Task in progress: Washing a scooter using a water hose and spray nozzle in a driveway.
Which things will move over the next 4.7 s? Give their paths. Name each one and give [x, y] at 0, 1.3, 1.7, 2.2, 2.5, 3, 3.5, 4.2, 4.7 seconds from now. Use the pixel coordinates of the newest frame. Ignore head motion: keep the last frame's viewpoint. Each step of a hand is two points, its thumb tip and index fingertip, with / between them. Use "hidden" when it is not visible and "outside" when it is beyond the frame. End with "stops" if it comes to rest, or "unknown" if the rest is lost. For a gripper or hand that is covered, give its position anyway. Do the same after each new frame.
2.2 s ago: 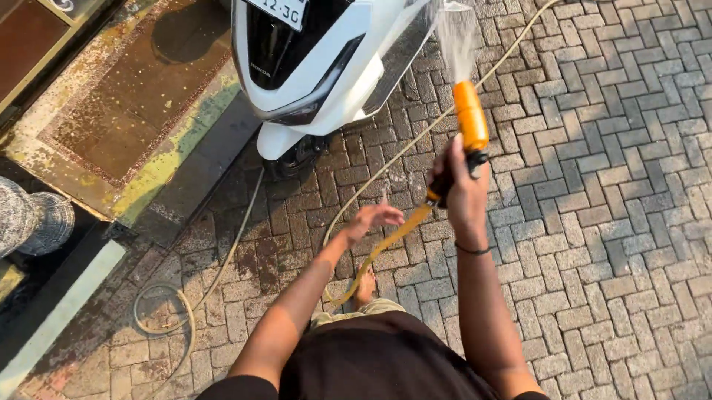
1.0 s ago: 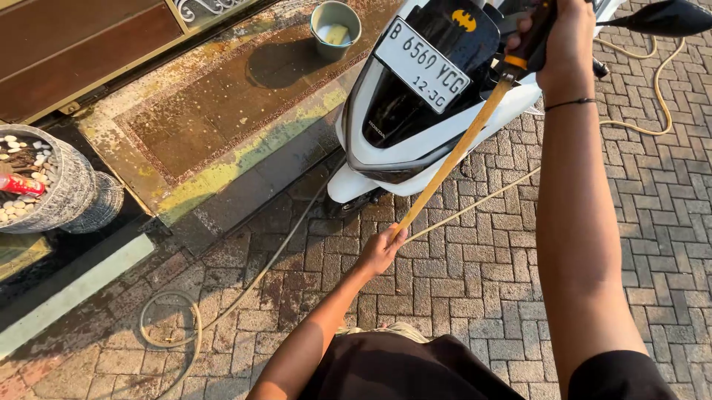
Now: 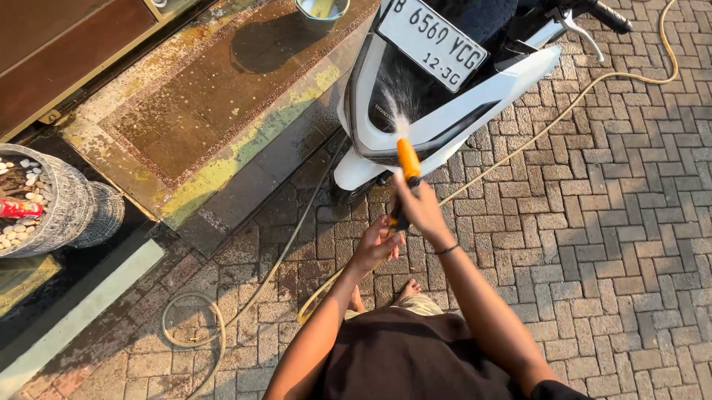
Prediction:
orange and black spray nozzle: [408, 176] [536, 256] [634, 214] [602, 272] [572, 300] [572, 289] [481, 229] [378, 204] [399, 188]
long yellowish water hose: [311, 298] [430, 322] [445, 322] [427, 388] outside [408, 361] [386, 301] [329, 267] [320, 276]
left hand: [399, 234]/[400, 226] [497, 272]/[484, 268] [542, 312]/[514, 295] [476, 389]/[461, 392] outside [438, 373]/[419, 379] [372, 283]/[364, 302] unknown
right hand: [397, 176]/[398, 197] [532, 273]/[508, 258] [634, 217]/[613, 211] [605, 270]/[587, 267] [571, 293]/[552, 296] [570, 287]/[553, 289] [476, 225]/[471, 233] [372, 212]/[372, 207] [401, 188]/[390, 181]

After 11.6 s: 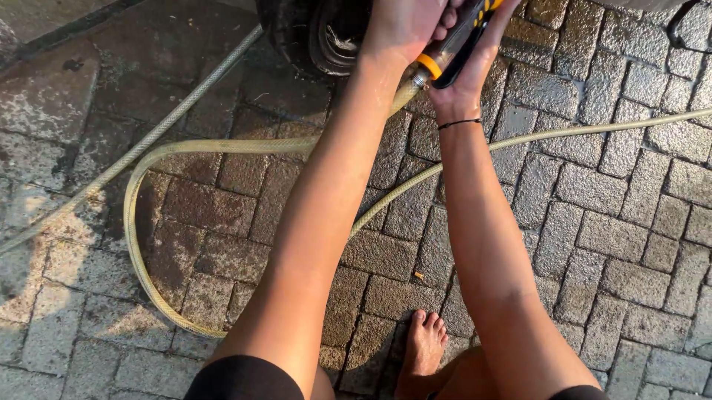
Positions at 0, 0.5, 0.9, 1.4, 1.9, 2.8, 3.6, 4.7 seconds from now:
orange and black spray nozzle: [465, 28] [477, 46] [504, 33] [558, 104] [566, 101] [543, 152] [508, 164] [540, 161]
long yellowish water hose: [133, 189] [138, 191] [153, 220] [222, 200] [225, 216] [196, 217] [217, 213] [271, 215]
right hand: outside/[460, 12] [532, 13]/[491, 19] [534, 15]/[481, 48] [521, 94]/[522, 104] [535, 82]/[530, 95] [511, 161]/[518, 157] [473, 179]/[487, 169] [496, 170]/[505, 161]

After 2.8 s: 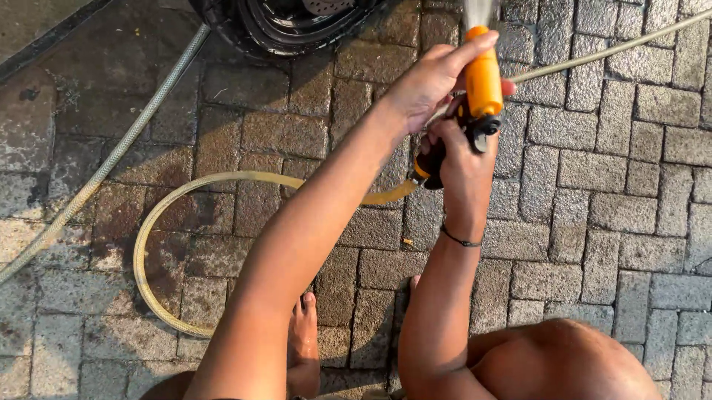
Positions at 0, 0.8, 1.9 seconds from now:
orange and black spray nozzle: [481, 106] [454, 125] [478, 115]
long yellowish water hose: [145, 231] [167, 225] [212, 215]
left hand: [489, 32]/[497, 67] [479, 52]/[467, 90] [452, 78]/[449, 110]
right hand: [450, 120]/[457, 115] [423, 147]/[435, 134] [438, 132]/[446, 122]

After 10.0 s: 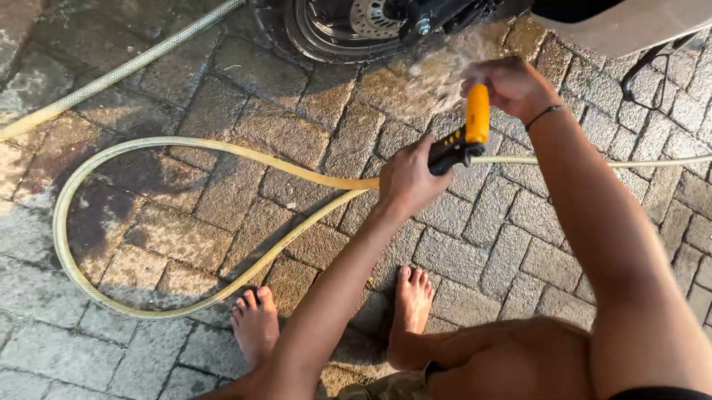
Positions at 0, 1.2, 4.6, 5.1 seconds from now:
orange and black spray nozzle: [472, 131] [414, 164] [374, 38] [314, 52]
long yellowish water hose: [67, 194] [62, 251] [65, 262] [35, 276]
left hand: [452, 172]/[437, 150] [384, 111]/[394, 122] unknown
right hand: [479, 64]/[469, 67] [398, 196]/[398, 198] [374, 83]/[386, 41] [306, 107]/[327, 72]

